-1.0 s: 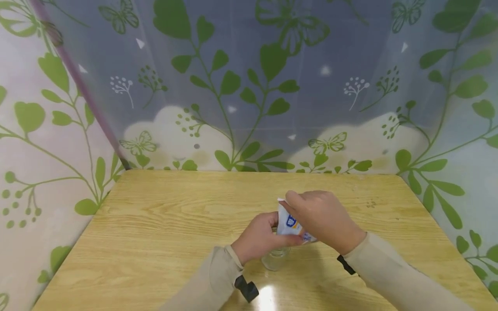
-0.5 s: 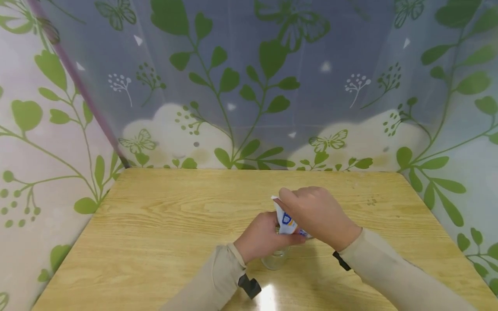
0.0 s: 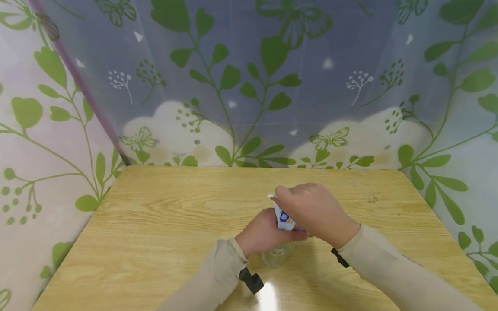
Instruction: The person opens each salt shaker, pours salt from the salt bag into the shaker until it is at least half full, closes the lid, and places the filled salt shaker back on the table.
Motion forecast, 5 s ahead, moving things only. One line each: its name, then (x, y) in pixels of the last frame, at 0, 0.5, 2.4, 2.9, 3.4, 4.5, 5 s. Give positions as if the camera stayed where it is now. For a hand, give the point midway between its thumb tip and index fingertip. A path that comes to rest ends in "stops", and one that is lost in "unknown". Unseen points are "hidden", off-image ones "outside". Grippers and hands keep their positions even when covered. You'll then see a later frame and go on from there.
white and pink plastic salt bag: (289, 220) (289, 219) (309, 213) (310, 214) (308, 214) stops
left hand: (299, 227) (302, 224) (302, 222) (287, 219) (275, 220) stops
right hand: (280, 200) (282, 200) (313, 199) unknown

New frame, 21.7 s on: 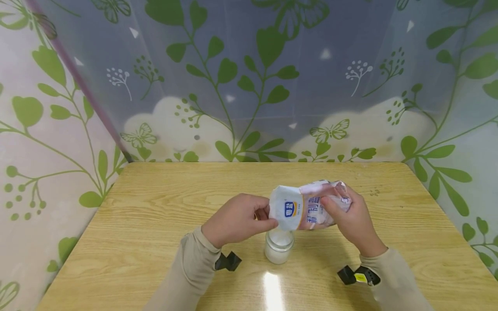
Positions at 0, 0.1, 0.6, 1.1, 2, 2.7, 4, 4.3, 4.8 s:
white and pink plastic salt bag: (307, 206) (307, 206) (306, 207) (306, 209) (307, 206) (307, 203) (314, 195) (315, 196) (327, 202)
left hand: (273, 220) (272, 220) (272, 220) (273, 219) (271, 219) (272, 214) (282, 214) (280, 213) (294, 215)
right hand: (316, 194) (316, 193) (315, 195) (315, 195) (316, 193) (316, 188) (317, 188) (319, 186) (337, 186)

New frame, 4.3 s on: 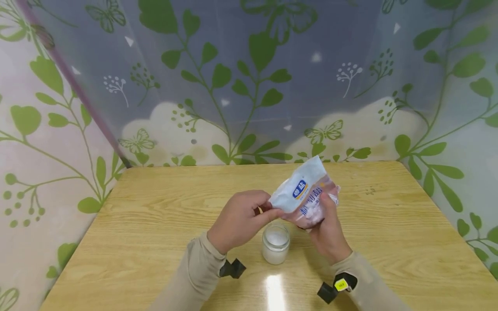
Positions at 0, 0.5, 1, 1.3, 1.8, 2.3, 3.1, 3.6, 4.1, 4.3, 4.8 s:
white and pink plastic salt bag: (307, 195) (318, 200) (311, 229) (319, 236) (332, 270) (364, 264) (461, 249) stops
left hand: (275, 213) (288, 215) (301, 225) (308, 231) (316, 242) (293, 222) (272, 213) (272, 214) (269, 211) (272, 218) (280, 235)
right hand: (313, 186) (331, 186) (354, 184) (319, 208) (322, 244) (362, 233) (460, 214) unknown

